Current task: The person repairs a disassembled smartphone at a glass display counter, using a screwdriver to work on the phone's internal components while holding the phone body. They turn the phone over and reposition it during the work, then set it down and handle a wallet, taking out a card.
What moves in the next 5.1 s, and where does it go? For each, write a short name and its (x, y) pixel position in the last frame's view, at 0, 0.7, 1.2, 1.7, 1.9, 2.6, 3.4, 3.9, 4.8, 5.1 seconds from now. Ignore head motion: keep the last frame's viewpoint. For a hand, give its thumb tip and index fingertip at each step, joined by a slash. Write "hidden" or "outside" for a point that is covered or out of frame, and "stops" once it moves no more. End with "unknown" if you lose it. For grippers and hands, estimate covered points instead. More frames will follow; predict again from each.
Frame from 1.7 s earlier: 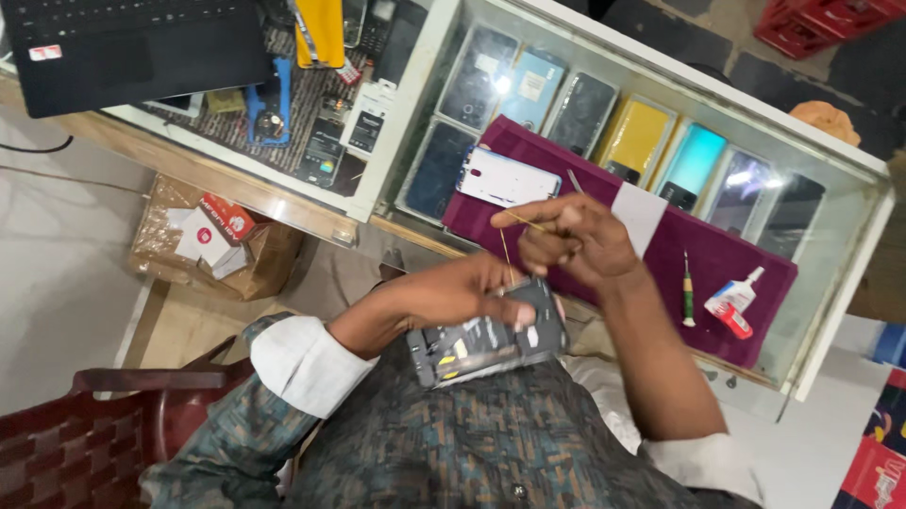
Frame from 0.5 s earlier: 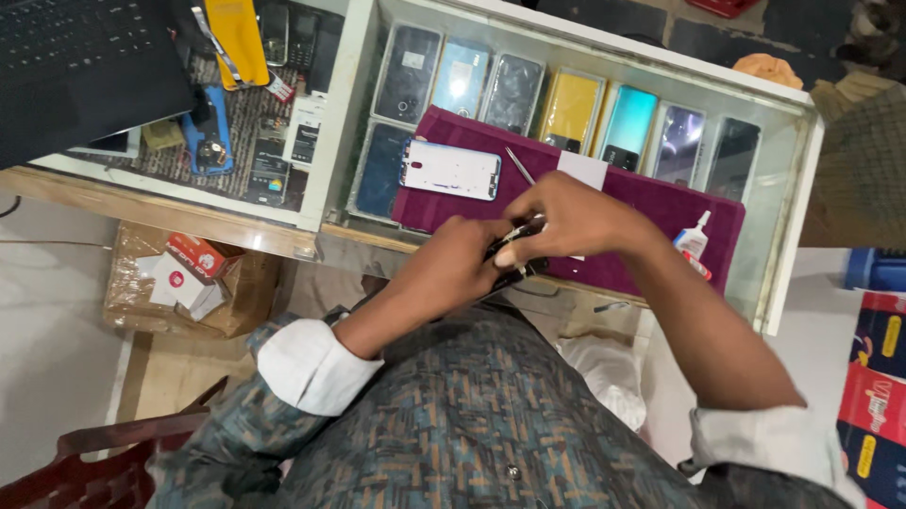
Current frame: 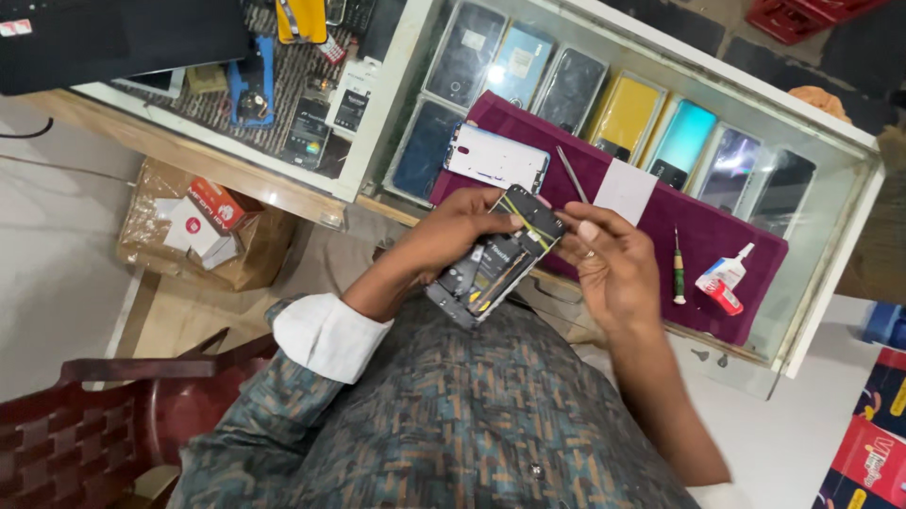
opened black smartphone: (495, 256) (525, 267) (516, 276) (521, 252) (521, 242) (516, 256) (543, 258) (522, 253) (521, 262) (485, 269)
yellow rubber band: (528, 222) (553, 222) (533, 223) (526, 199) (523, 194) (511, 212) (541, 215) (516, 214) (510, 226) (470, 236)
left hand: (517, 221)/(535, 216) (540, 230)/(555, 217) (526, 234)/(540, 221) (517, 209)/(531, 193) (514, 205)/(528, 191) (509, 240)/(516, 226) (436, 238)/(435, 262) (513, 240)/(522, 242) (411, 271)/(423, 251) (458, 257)/(465, 248)
right hand: (589, 230)/(575, 211) (564, 248)/(580, 207) (564, 239)/(563, 206) (556, 285)/(550, 268) (552, 284)/(551, 278) (536, 290)/(532, 285) (563, 292)/(561, 283) (547, 290)/(544, 280) (546, 288)/(540, 279) (512, 293)/(510, 287)

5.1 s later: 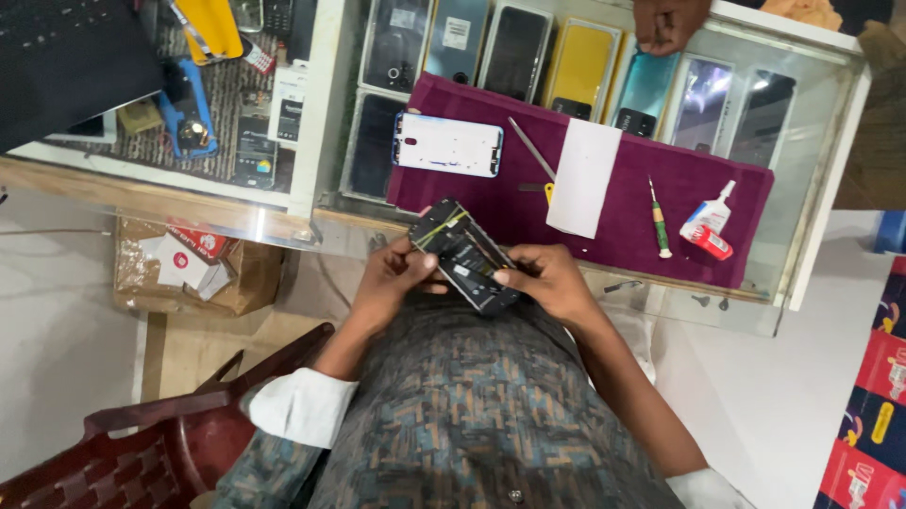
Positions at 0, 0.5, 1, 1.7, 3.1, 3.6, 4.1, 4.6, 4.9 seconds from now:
opened black smartphone: (464, 257) (457, 238) (490, 220) (526, 221) (539, 212) (542, 211) (539, 218) stops
yellow rubber band: (440, 229) (420, 211) (458, 196) (493, 202) (514, 202) stops
white folded paper: (583, 177) (586, 168) (652, 163) (670, 139) stops
yellow-handled pry tool: (548, 192) (548, 192) (548, 192) (628, 190) (638, 200) stops
blue wallet: hidden hidden hidden hidden hidden hidden hidden (280, 340) (377, 186)
left hand: (434, 251)/(441, 240) (431, 226)/(432, 234) (472, 203)/(473, 210) (511, 204)/(515, 212) (359, 371)/(358, 339) (367, 361)/(362, 357) (354, 378)/(355, 377) (270, 348)/(282, 344) (387, 220)/(382, 169)
right hand: (496, 276)/(495, 270) (529, 195)/(571, 156) (649, 161)/(671, 142) (610, 175)/(622, 160) (534, 239)/(547, 203) (528, 240)/(536, 216) (411, 285)/(401, 263) (419, 245)/(405, 217) (402, 271)/(385, 169)

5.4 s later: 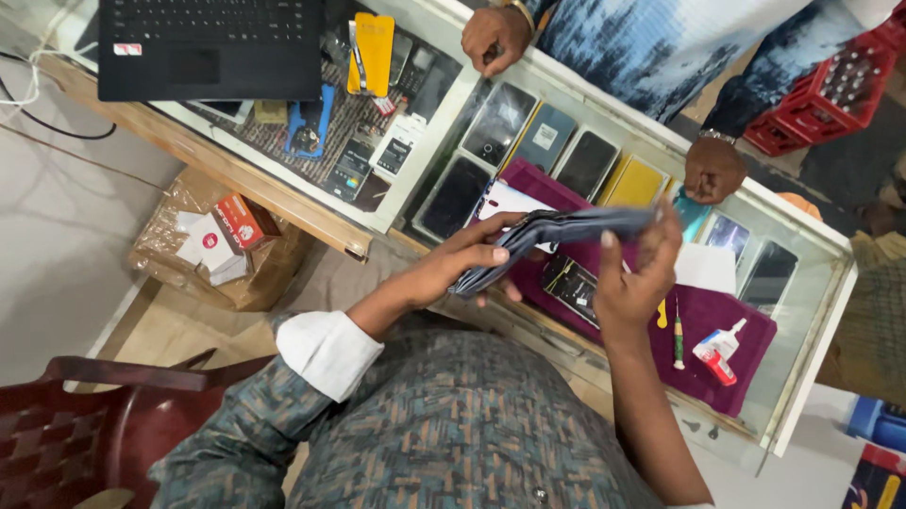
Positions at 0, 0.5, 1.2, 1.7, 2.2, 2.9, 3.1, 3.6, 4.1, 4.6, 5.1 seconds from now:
blue wallet: (538, 233) (541, 252) (551, 237) (548, 237) (550, 230) (561, 230) (564, 229) (560, 233) (556, 228) (560, 235) (559, 235)
folded orange banknote: hidden hidden hidden hidden hidden hidden hidden hidden hidden (515, 260) (522, 236)
left hand: (500, 251)/(527, 217) (499, 251)/(533, 225) (493, 224)/(533, 208) (489, 220)/(533, 208) (485, 214)/(526, 201) (499, 214)/(530, 199) (503, 215)/(535, 201) (510, 226)/(547, 213) (507, 220)/(543, 213) (503, 222)/(539, 214) (500, 218)/(535, 211)
right hand: (607, 230)/(662, 196) (524, 280)/(533, 274) (535, 277)/(529, 256) (528, 274)/(531, 264) (526, 270)/(532, 260) (537, 270)/(541, 265) (544, 265)/(544, 241) (539, 275)/(535, 262) (542, 271)/(539, 254) stops

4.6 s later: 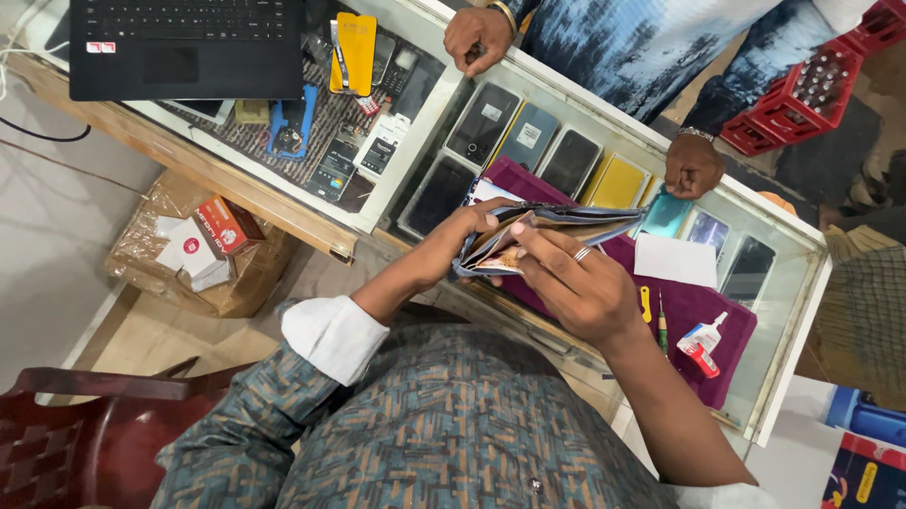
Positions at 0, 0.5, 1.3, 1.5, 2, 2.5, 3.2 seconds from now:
blue wallet: (545, 230) (545, 231) (515, 232) (528, 232) (519, 239) (508, 243) (529, 241)
folded orange banknote: (501, 256) (508, 231) (573, 214) (646, 102) (588, 82) hidden hidden
left hand: (489, 219)/(525, 211) (486, 215)/(520, 208) (485, 210)/(524, 209) (473, 218)/(516, 210) (463, 230)/(504, 216) (481, 232)/(520, 225) (485, 231)/(524, 222)
right hand: (524, 265)/(525, 253) (522, 262)/(525, 251) (593, 200)/(599, 207) (682, 106)/(659, 98) (613, 50)/(605, 59) (525, 247)/(523, 236) (511, 270)/(517, 252)

